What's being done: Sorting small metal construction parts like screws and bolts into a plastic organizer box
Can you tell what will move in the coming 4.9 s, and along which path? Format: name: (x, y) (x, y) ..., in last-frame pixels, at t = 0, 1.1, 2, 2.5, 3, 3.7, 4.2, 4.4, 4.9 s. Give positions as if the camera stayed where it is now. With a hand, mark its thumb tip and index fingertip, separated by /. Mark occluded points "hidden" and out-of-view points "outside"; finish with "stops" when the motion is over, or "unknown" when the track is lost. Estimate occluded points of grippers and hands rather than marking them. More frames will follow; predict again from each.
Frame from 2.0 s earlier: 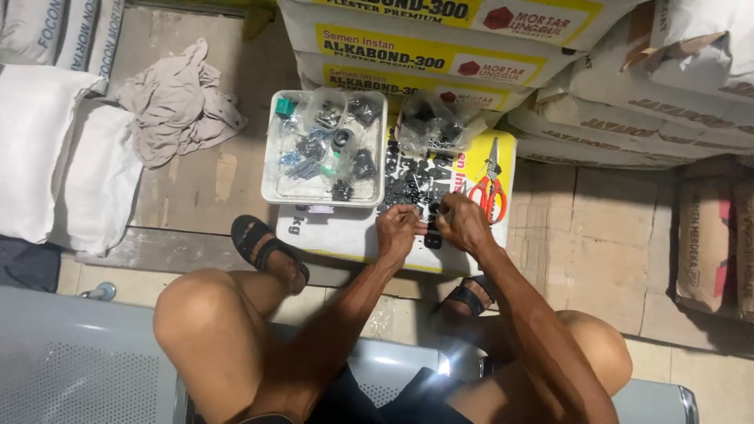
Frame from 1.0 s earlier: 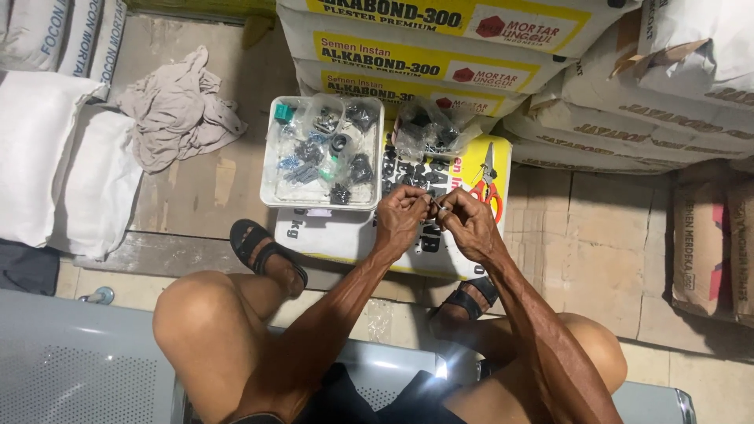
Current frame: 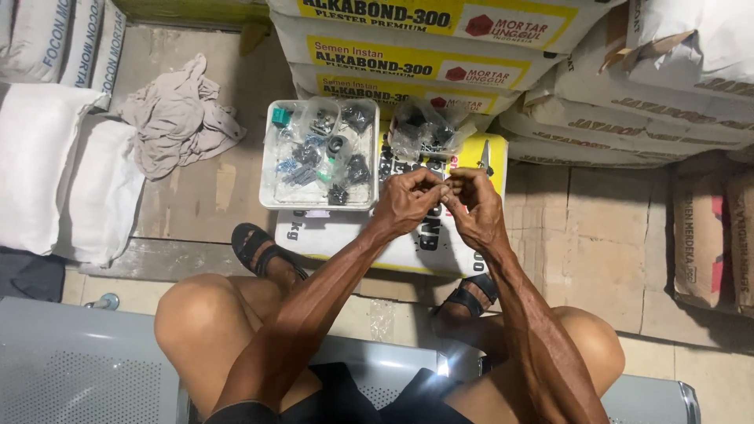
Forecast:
small screw with black washer: hidden hidden hidden hidden (438, 207) (423, 193) stops
left hand: (442, 190)/(445, 189) (418, 218)/(423, 219) (423, 217)/(425, 220) (420, 214)/(422, 213) (422, 206)/(422, 204) (412, 181)/(411, 177) (415, 182)/(411, 178) (415, 183)/(412, 179) (418, 195)/(422, 191)
right hand: (446, 192)/(456, 174) (452, 203)/(451, 196) (437, 194)/(435, 188) (453, 207)/(452, 200) (449, 208)/(442, 207) (433, 200)/(427, 189) stops

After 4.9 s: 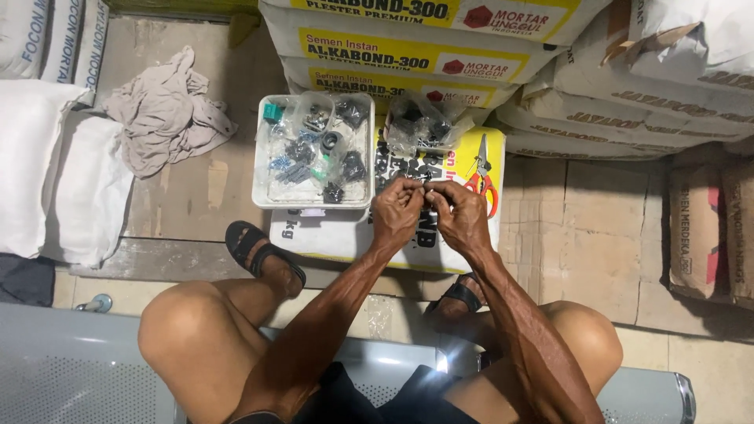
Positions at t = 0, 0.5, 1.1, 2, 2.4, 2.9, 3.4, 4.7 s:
red-handled scissors: (482, 178) (482, 178) (482, 187) (483, 201) (478, 185) (478, 185) (478, 185) (471, 179)
small screw with black washer: hidden hidden hidden hidden (421, 193) (428, 195) (419, 176) hidden
left hand: (416, 193)/(420, 188) (414, 172)/(420, 174) (407, 235)/(406, 235) (427, 216)/(427, 215) (420, 188)/(418, 186) (419, 189)/(417, 187) (411, 177)/(415, 174) (409, 234)/(405, 230)
right hand: (430, 194)/(425, 187) (433, 180)/(433, 177) (480, 156)/(474, 151) (465, 165)/(461, 162) (452, 186)/(448, 185) (440, 199)/(436, 200) (427, 189)/(426, 172) (463, 208)/(472, 203)

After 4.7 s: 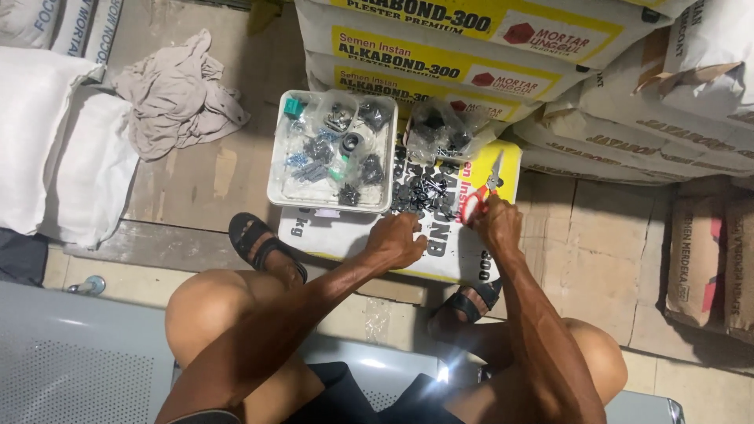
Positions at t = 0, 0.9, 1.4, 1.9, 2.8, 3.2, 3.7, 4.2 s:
small screw with black washer: hidden hidden (447, 209) (439, 204) (435, 200) (438, 203) (451, 187) (440, 200)
left hand: (424, 242)/(418, 237) (416, 235)/(417, 235) (419, 223)/(423, 224) (425, 202)/(423, 196) (426, 188)/(426, 185) (427, 197)/(434, 193) (438, 186)/(446, 181) (408, 237)/(405, 244)
right hand: (474, 218)/(483, 214) (442, 227)/(444, 222) (450, 212)/(449, 210) (454, 214)/(448, 201) (441, 216)/(437, 200) (444, 214)/(438, 200) (456, 195)/(458, 176) (440, 198)/(443, 196)

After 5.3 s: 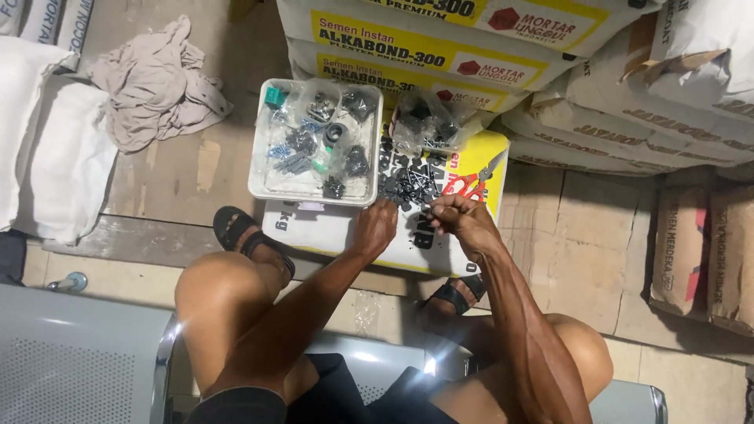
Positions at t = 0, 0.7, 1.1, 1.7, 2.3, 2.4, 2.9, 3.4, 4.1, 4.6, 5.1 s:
small screw with black washer: hidden hidden hidden hidden hidden (398, 226) (420, 190) (423, 200) (444, 180) (438, 193) hidden
left hand: (394, 213)/(391, 215) (422, 223)/(428, 223) (406, 217)/(411, 216) (395, 208)/(393, 205) (397, 222)/(395, 224) (407, 227)/(404, 231) (410, 184)/(409, 172) (415, 195)/(422, 188) (432, 176)/(441, 177) (421, 201)/(427, 204) (409, 250)/(406, 249)
right hand: (435, 209)/(432, 205) (440, 214)/(434, 214) (448, 204)/(445, 193) (443, 199)/(444, 196) (443, 207)/(441, 198) (447, 202)/(440, 190) (429, 212)/(426, 194) (431, 207)/(425, 199) (442, 187)/(447, 172) (440, 190)/(443, 188) (417, 224)/(415, 216)

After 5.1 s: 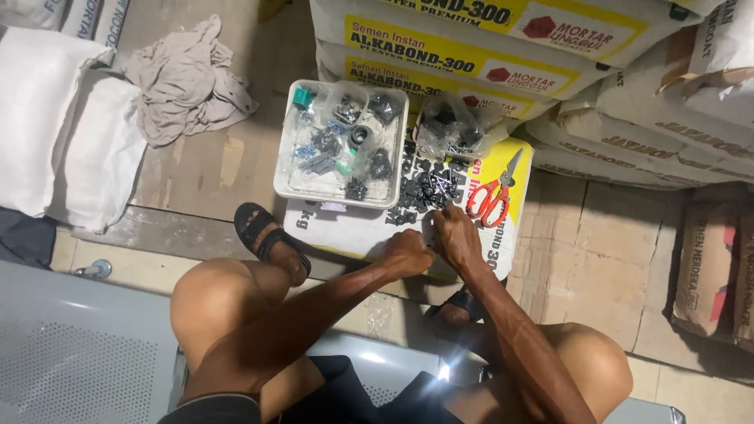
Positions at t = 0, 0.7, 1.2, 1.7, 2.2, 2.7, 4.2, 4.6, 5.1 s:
small screw with black washer: hidden (465, 214) (462, 215) (466, 210) (490, 224) hidden hidden hidden hidden
left hand: (429, 256)/(425, 255) (443, 221)/(443, 225) (445, 221)/(449, 224) (457, 209)/(459, 207) (444, 226)/(442, 233) (427, 222)/(426, 218) (461, 203)/(470, 204) (461, 213)/(466, 218) (464, 204)/(467, 200)
right hand: (437, 231)/(436, 222) (468, 222)/(466, 209) (471, 224)/(467, 214) (466, 215)/(467, 208) (493, 231)/(505, 222) (462, 211)/(465, 204) (489, 212)/(487, 205) (475, 219)/(476, 214) (472, 213)/(479, 201)

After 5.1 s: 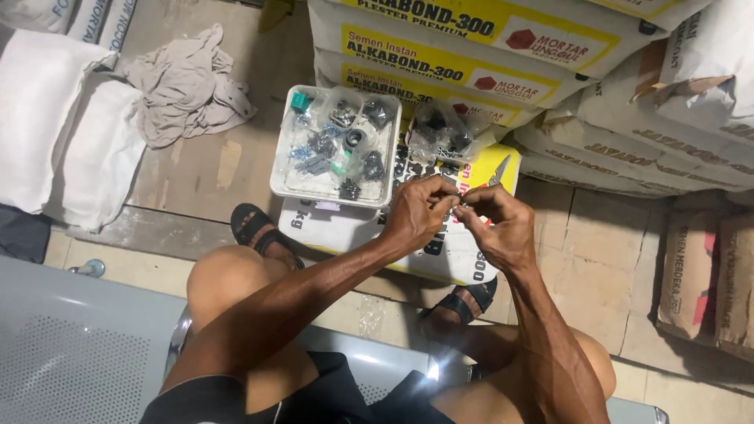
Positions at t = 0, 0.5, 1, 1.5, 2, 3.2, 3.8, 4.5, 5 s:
small screw with black washer: (458, 200) (474, 229) hidden hidden hidden hidden hidden hidden hidden
left hand: (452, 201)/(455, 197) (459, 224)/(465, 224) (417, 228)/(413, 229) (412, 231)/(417, 232) (417, 233)/(422, 236) (445, 206)/(447, 210) (454, 203)/(456, 206) (429, 218)/(430, 219) (416, 229)/(418, 228)
right hand: (459, 209)/(466, 198) (477, 246)/(481, 238) (457, 206)/(453, 200) (433, 210)/(434, 210) (433, 220)/(434, 212) (459, 211)/(458, 204) (463, 207)/(467, 207) (463, 212)/(467, 201) (431, 201)/(433, 194)

